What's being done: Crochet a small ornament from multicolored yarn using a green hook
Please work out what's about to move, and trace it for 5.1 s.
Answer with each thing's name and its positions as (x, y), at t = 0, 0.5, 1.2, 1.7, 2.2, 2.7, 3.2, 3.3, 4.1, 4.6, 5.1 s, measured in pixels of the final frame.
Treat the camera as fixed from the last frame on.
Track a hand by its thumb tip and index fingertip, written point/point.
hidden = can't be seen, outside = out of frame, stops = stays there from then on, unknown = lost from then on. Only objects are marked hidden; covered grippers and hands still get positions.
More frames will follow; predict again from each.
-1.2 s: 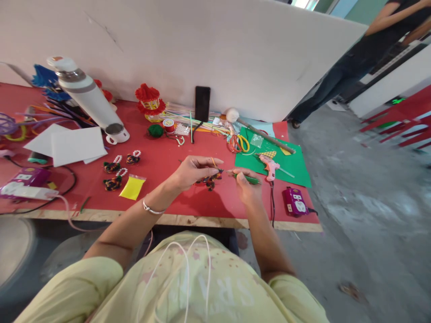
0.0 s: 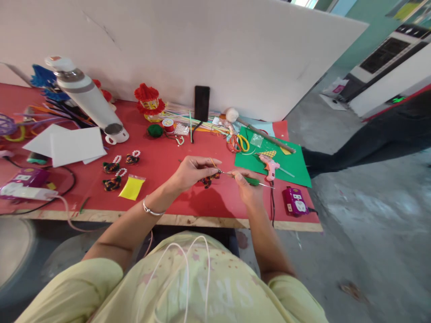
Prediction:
green-handled crochet hook: (246, 179) (247, 180) (244, 179) (245, 179) (247, 182) (250, 186) (250, 184) (248, 184) (247, 179) (249, 179) (250, 180)
multicolored yarn crochet piece: (209, 179) (209, 179) (212, 180) (210, 184) (209, 188) (209, 180) (209, 179) (210, 179) (216, 186) (216, 183) (217, 182)
left hand: (220, 171)/(221, 164) (220, 172)/(221, 164) (221, 175)/(222, 160) (220, 179)/(224, 163) (220, 182)/(227, 166) (219, 185)/(229, 168) (219, 185)/(229, 171) (220, 185)/(229, 170) (226, 175)/(225, 175) stops
right hand: (235, 174)/(232, 174) (234, 174)/(230, 175) (232, 172)/(229, 172) (234, 177)/(232, 174) (234, 181)/(233, 177) (234, 187)/(233, 184) (240, 184)/(237, 182) (240, 182)/(236, 181) (243, 176)/(240, 174) stops

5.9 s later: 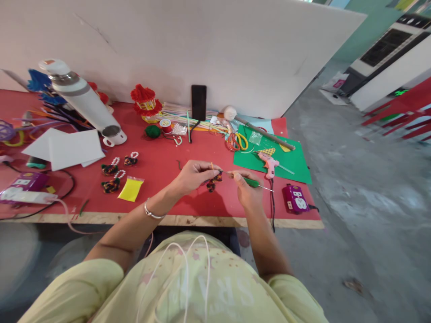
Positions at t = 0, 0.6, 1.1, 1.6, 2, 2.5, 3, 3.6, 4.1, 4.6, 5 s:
green-handled crochet hook: (247, 180) (246, 181) (243, 179) (243, 177) (245, 177) (246, 178) (246, 178) (245, 178) (241, 180) (231, 184) (235, 176)
multicolored yarn crochet piece: (213, 182) (213, 183) (215, 185) (213, 183) (213, 180) (214, 181) (214, 181) (214, 181) (214, 180) (212, 173) (210, 177)
left hand: (222, 173)/(222, 173) (222, 170)/(223, 175) (224, 175)/(225, 175) (222, 171)/(223, 171) (222, 170)/(222, 168) (221, 168)/(223, 169) (222, 169)/(223, 171) (222, 170)/(223, 171) (223, 171)/(222, 163) (220, 168)/(216, 148) (219, 168)/(215, 148)
right hand: (234, 174)/(233, 173) (234, 174)/(233, 173) (234, 174)/(234, 172) (238, 172)/(236, 172) (239, 172)/(238, 172) (239, 172)/(237, 173) (238, 172)/(236, 173) (238, 172)/(236, 173) (231, 173)/(231, 171) (221, 174)/(224, 170) (228, 169)/(225, 167)

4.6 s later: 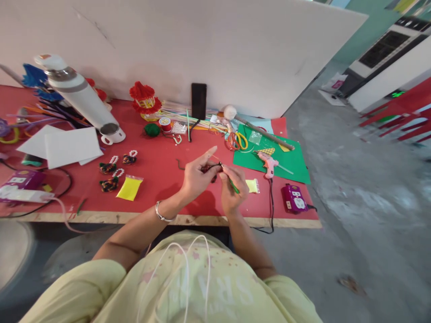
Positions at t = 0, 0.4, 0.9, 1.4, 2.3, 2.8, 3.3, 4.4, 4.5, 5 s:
green-handled crochet hook: (232, 184) (235, 176) (236, 177) (239, 180) (236, 172) (236, 175) (234, 177) (247, 182) (249, 180) (234, 186)
multicolored yarn crochet piece: (212, 173) (210, 176) (202, 180) (201, 180) (208, 173) (207, 172) (208, 175) (201, 183) (203, 184) (213, 171)
left hand: (221, 167)/(217, 148) (220, 168)/(216, 147) (217, 169)/(220, 150) (214, 172)/(220, 154) (223, 164)/(220, 148) (218, 165)/(215, 139) (221, 161)/(216, 140) (213, 173)/(221, 164) (216, 177)/(224, 167) (224, 169)/(222, 151)
right hand: (222, 174)/(224, 170) (229, 169)/(226, 166) (227, 173)/(225, 168) (224, 180)/(225, 173) (237, 166)/(228, 165) (229, 167)/(226, 166) (226, 173)/(220, 167) (233, 184)/(231, 177) (234, 184)/(231, 179) (225, 173)/(226, 167)

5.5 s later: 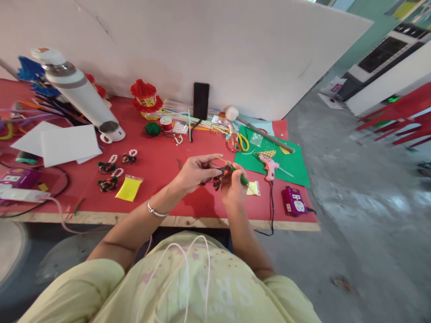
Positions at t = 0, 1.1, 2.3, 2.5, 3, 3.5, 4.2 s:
green-handled crochet hook: (240, 176) (238, 170) (248, 165) (243, 175) (239, 187) (245, 177) (233, 191)
left hand: (223, 172)/(223, 156) (222, 172)/(218, 149) (218, 175)/(220, 158) (216, 169)/(215, 151) (220, 174)/(222, 162) (222, 177)/(227, 164) (225, 168)/(213, 142)
right hand: (239, 170)/(234, 167) (227, 163)/(223, 161) (235, 170)/(229, 172) (228, 175)/(223, 172) (221, 186)/(220, 180) (238, 175)/(230, 173) (223, 177)/(225, 171)

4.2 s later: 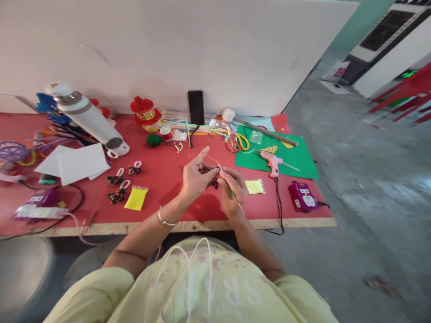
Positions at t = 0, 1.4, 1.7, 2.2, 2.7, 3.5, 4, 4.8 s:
green-handled crochet hook: (232, 191) (235, 189) (243, 183) (248, 185) (237, 174) (214, 154) (213, 156) (209, 155)
multicolored yarn crochet piece: (213, 179) (214, 176) (205, 187) (200, 190) (217, 183) (207, 176) (204, 176) (201, 175)
left hand: (222, 169)/(208, 146) (224, 170)/(218, 152) (215, 176)/(218, 163) (212, 181)/(218, 169) (227, 179)/(227, 163) (206, 162)/(204, 159) (206, 162)/(204, 161) (201, 161)/(200, 160)
right hand: (221, 179)/(221, 173) (224, 179)/(225, 173) (226, 184)/(226, 176) (232, 190)/(229, 181) (225, 170)/(221, 170) (213, 166)/(211, 169) (208, 166)/(207, 170) (205, 164)/(205, 169)

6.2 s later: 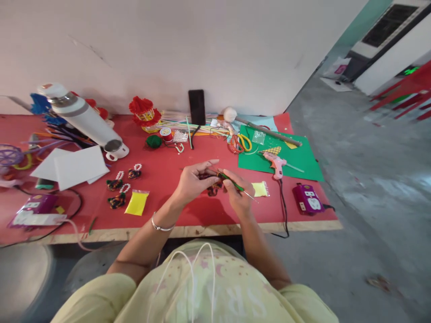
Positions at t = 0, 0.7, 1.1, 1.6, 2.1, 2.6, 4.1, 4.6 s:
green-handled crochet hook: (234, 184) (254, 175) (255, 173) (248, 178) (243, 186) (239, 195) (252, 193) (260, 190)
multicolored yarn crochet piece: (213, 185) (218, 189) (215, 185) (211, 185) (210, 184) (207, 186) (211, 192) (206, 199)
left hand: (221, 179)/(219, 162) (230, 183)/(231, 166) (226, 182)/(227, 165) (220, 177)/(218, 161) (218, 174)/(214, 161) (212, 183)/(216, 172) (224, 189)/(226, 173) (219, 194)/(225, 183)
right hand: (224, 180)/(222, 172) (250, 173)/(241, 174) (247, 173)/(242, 171) (236, 176)/(230, 175) (221, 188)/(213, 179) (227, 192)/(217, 186) (237, 196)/(232, 186) (246, 192)/(239, 188)

